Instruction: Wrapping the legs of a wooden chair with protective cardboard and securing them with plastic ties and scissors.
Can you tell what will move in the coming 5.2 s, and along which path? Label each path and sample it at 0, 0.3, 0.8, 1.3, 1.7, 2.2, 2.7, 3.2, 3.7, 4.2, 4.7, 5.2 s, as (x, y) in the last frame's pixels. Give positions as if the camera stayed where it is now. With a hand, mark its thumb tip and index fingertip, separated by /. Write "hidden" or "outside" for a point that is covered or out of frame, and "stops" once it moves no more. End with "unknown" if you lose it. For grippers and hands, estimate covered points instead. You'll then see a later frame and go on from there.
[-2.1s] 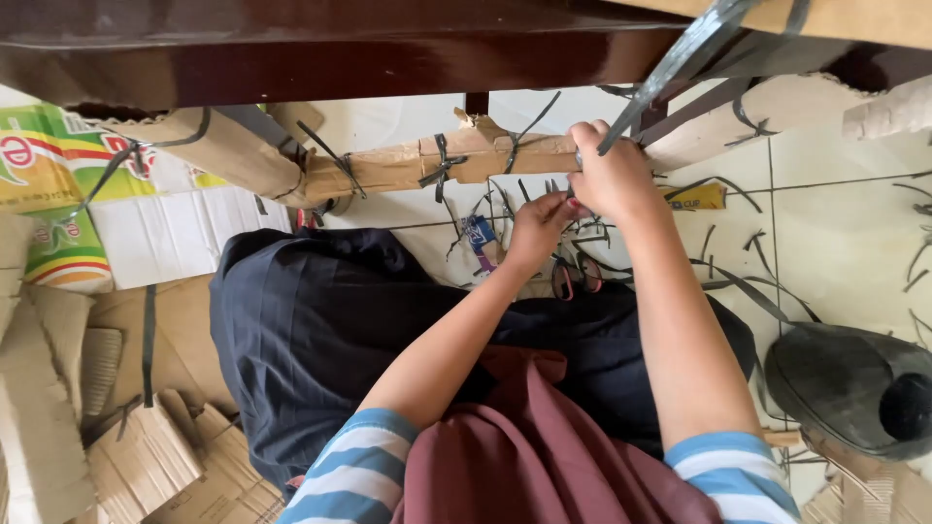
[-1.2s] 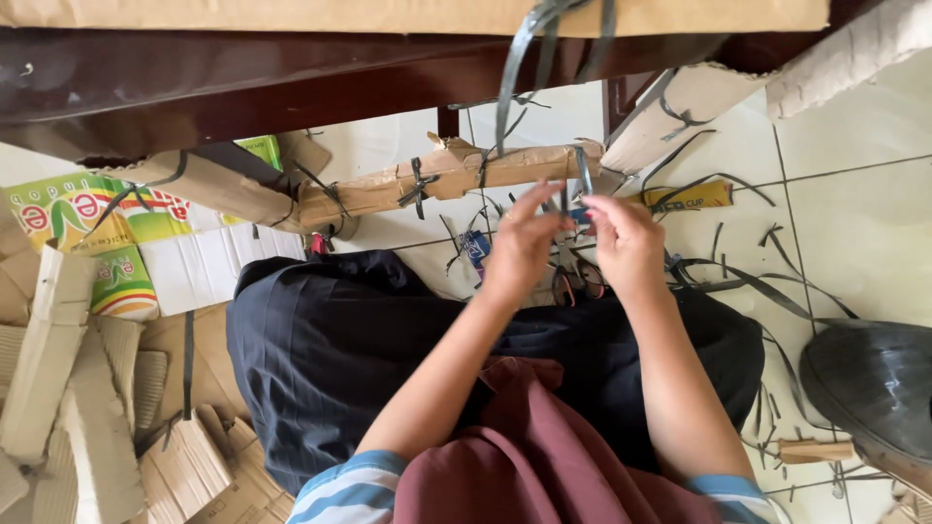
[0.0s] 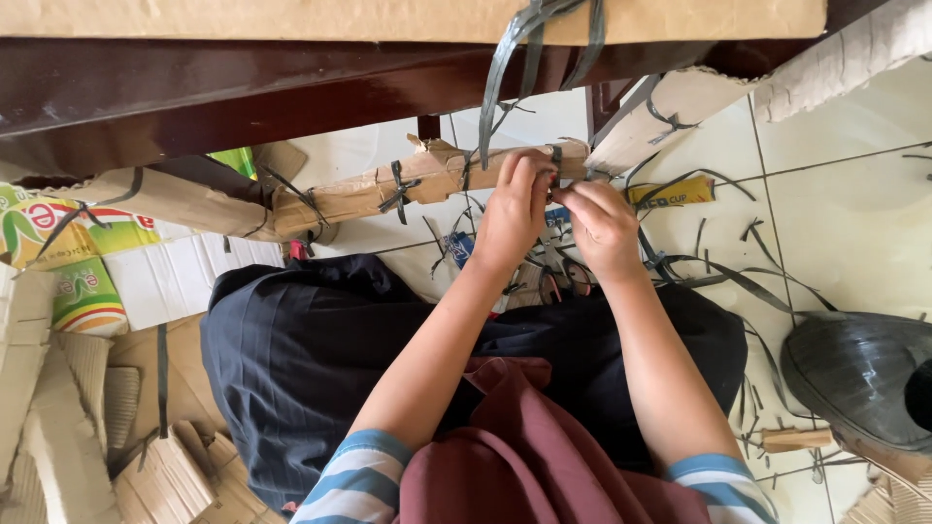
dark wooden chair partly wrapped in cardboard: (430, 84) (430, 84) (430, 84) (430, 84) (430, 84) (430, 84) (430, 84) (430, 84) (430, 84) (430, 84) (430, 84) (428, 17)
black plastic tie: (556, 166) (555, 167) (563, 172) (560, 180) (558, 202) (568, 155) (543, 153) (542, 126) (541, 132) (543, 134) (525, 148) (551, 139)
left hand: (546, 166)/(550, 168) (540, 204)/(544, 153) (555, 191)/(559, 192) (531, 204)/(538, 212) (552, 227)/(547, 227) (533, 189)/(541, 163) (556, 152)/(567, 144) (560, 162)/(562, 160) (560, 161)/(562, 154) (572, 168)/(563, 164) (537, 153)/(526, 165) (311, 234)/(225, 230)
right hand: (569, 190)/(557, 193) (562, 185)/(555, 188) (569, 198)/(563, 198) (577, 187)/(567, 189) (562, 137)/(558, 134) (590, 181)/(581, 173) (565, 183)/(559, 182) (573, 151)/(582, 154) (560, 166)/(563, 160) (565, 169)/(563, 166) (596, 176)/(604, 191) (645, 131)/(737, 81)

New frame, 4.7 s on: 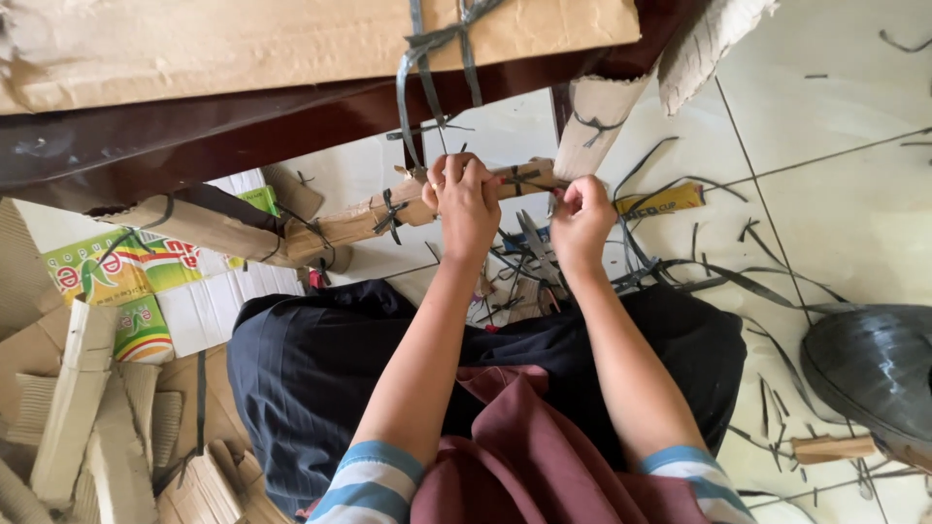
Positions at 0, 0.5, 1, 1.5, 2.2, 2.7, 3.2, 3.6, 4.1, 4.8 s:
dark wooden chair partly wrapped in cardboard: (400, 99) (385, 79) (409, 59) (445, 26) (299, 12) (263, 53) (388, 113) (409, 107) (474, 98) (287, 65)
black plastic tie: (518, 180) (542, 169) (542, 169) (542, 169) (542, 169) (542, 169) hidden hidden hidden hidden
small blue wrapper with tie scraps: (466, 273) (466, 273) (466, 273) (466, 273) (467, 268) hidden hidden hidden (442, 290) (442, 290)
left hand: (498, 173)/(488, 184) (311, 260)/(241, 260) (331, 267)/(259, 245) (327, 230)/(272, 178) (469, 270)/(479, 230) (480, 330)/(480, 324) (367, 301)/(348, 328) (374, 291)/(358, 308) (338, 236)/(324, 235) (331, 214)/(302, 203)
right hand: (563, 189)/(568, 201) (575, 139)/(637, 84) (567, 130)/(608, 111) (564, 192)/(611, 182) (464, 186)/(500, 195) (329, 242)/(371, 261) (487, 241)/(477, 250) (634, 104)/(648, 91) (622, 203)/(615, 197) (387, 227)/(417, 241)

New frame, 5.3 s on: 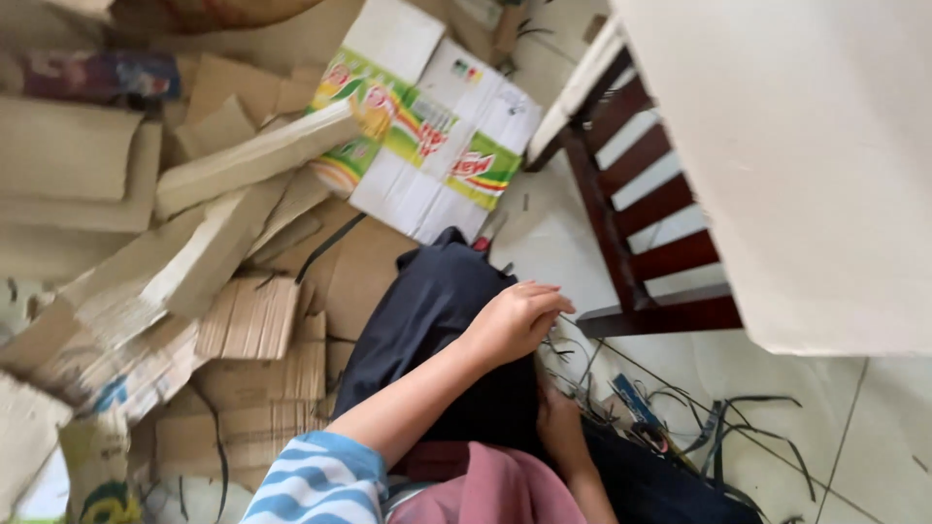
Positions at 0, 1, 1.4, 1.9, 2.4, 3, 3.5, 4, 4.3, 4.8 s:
long folded cardboard strip: (259, 156) (259, 156) (259, 156) (315, 188) (587, 297) (646, 359) (677, 378) (642, 364) (650, 388) (650, 388)
left hand: (549, 321)/(565, 310) (361, 272)/(363, 261) (379, 321)/(384, 317) (385, 330)/(390, 326) (383, 274)/(390, 261) (538, 379)/(559, 337) (613, 399)/(590, 377) (601, 380)/(580, 368) (593, 395)/(580, 382) (558, 435)/(555, 415)
right hand: (542, 400)/(538, 374) (454, 268)/(450, 249) (402, 185)/(404, 170) (401, 194)/(404, 184) (714, 396)/(724, 417) (767, 446)/(749, 432) (775, 416)/(776, 424) (627, 475)/(630, 466) (632, 474)/(633, 471) (674, 506)/(687, 518)

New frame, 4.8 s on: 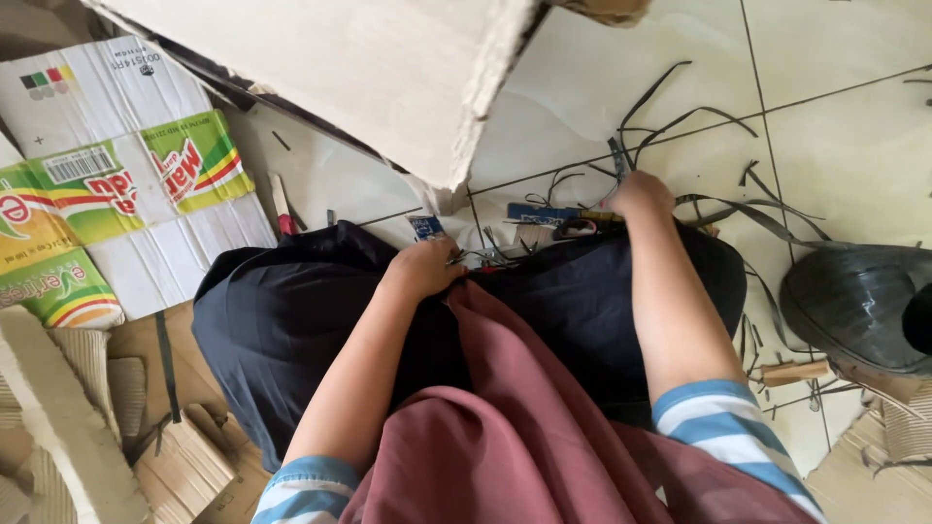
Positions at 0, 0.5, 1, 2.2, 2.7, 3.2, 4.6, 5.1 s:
long folded cardboard strip: (441, 194) (441, 194) (441, 194) (423, 168) (401, 165) (419, 149) (389, 151) (351, 157)
black plastic tie: (619, 163) (528, 193) (520, 198) (533, 114) hidden hidden (370, 186) (403, 177)
left hand: (461, 269)/(452, 255) (504, 238)/(498, 214) (499, 219)/(497, 213) (398, 227)/(395, 217) (349, 183)/(348, 173) (383, 180)/(361, 162) (365, 211)/(367, 213) (386, 189)/(401, 180)
right hand: (609, 201)/(631, 195) (530, 221)/(527, 225) (555, 188)/(553, 187) (549, 120)/(542, 114) (510, 94)/(508, 91) (481, 119)/(491, 81) (383, 144)/(470, 88) (430, 206)/(420, 234)

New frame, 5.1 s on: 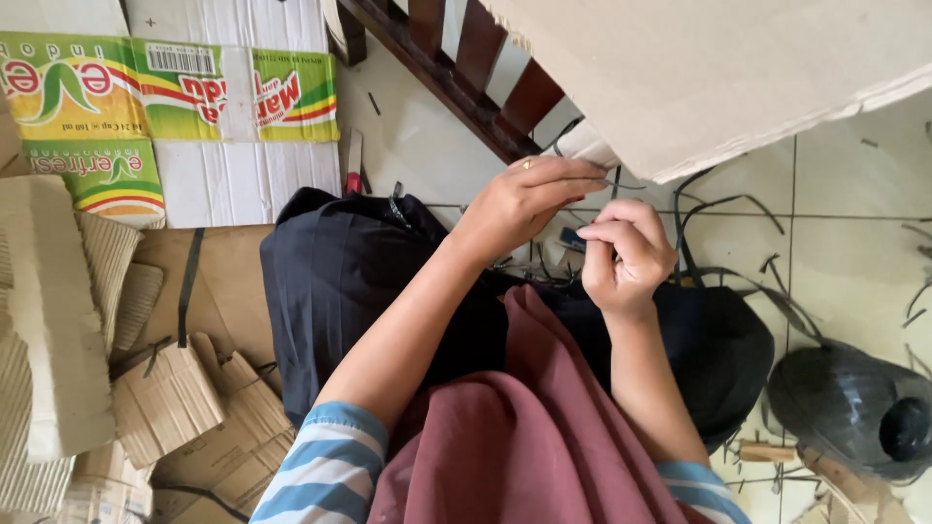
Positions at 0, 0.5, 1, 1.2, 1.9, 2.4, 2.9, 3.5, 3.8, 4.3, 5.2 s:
black plastic tie: (612, 180) (573, 193) (564, 165) (591, 188) (570, 172) (567, 164) (561, 176) (571, 173) stops
left hand: (585, 186)/(600, 182) (592, 189)/(590, 188) (576, 198)/(581, 193) (576, 188)/(582, 188) (575, 173)/(572, 156) (570, 176)/(575, 172) (530, 169)/(536, 170) (568, 185)/(565, 181) (577, 183)/(579, 187) (539, 168)/(541, 174) (585, 191)/(578, 192)
right hand: (600, 214)/(580, 236) (555, 240)/(533, 257) (575, 204)/(576, 183) (598, 189)/(593, 193) (582, 176)/(577, 183) (575, 189)/(579, 190) (562, 192)/(574, 207) (583, 224)/(579, 236) (609, 219)/(610, 239) (621, 175)/(616, 189) (573, 208)/(579, 223)

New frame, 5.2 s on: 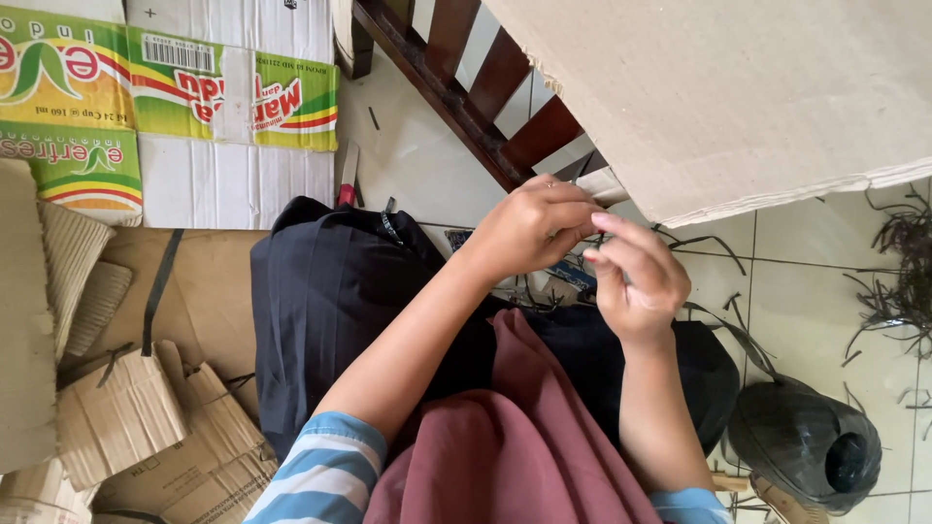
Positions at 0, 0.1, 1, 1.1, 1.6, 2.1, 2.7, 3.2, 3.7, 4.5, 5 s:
black plastic tie: hidden hidden hidden hidden hidden hidden (498, 263) (551, 288) (566, 299) (560, 306) (583, 304)
left hand: (601, 223)/(593, 223) (601, 230)/(601, 228) (575, 211)/(591, 193) (578, 202)/(576, 183) (575, 198)/(576, 198) (547, 192)/(548, 177) (487, 213)/(492, 189) (545, 263)/(543, 254) (573, 275)/(570, 268) (569, 240)/(569, 233) (581, 271)/(589, 266)
right hand: (589, 238)/(592, 253) (600, 213)/(608, 228) (594, 206)/(585, 208) (592, 208)/(584, 210) (622, 205)/(615, 209) (609, 228)/(623, 220) (491, 263)/(496, 263) (545, 283)/(552, 283) (558, 293)/(560, 295) (553, 409)/(557, 401) (591, 262)/(601, 256)

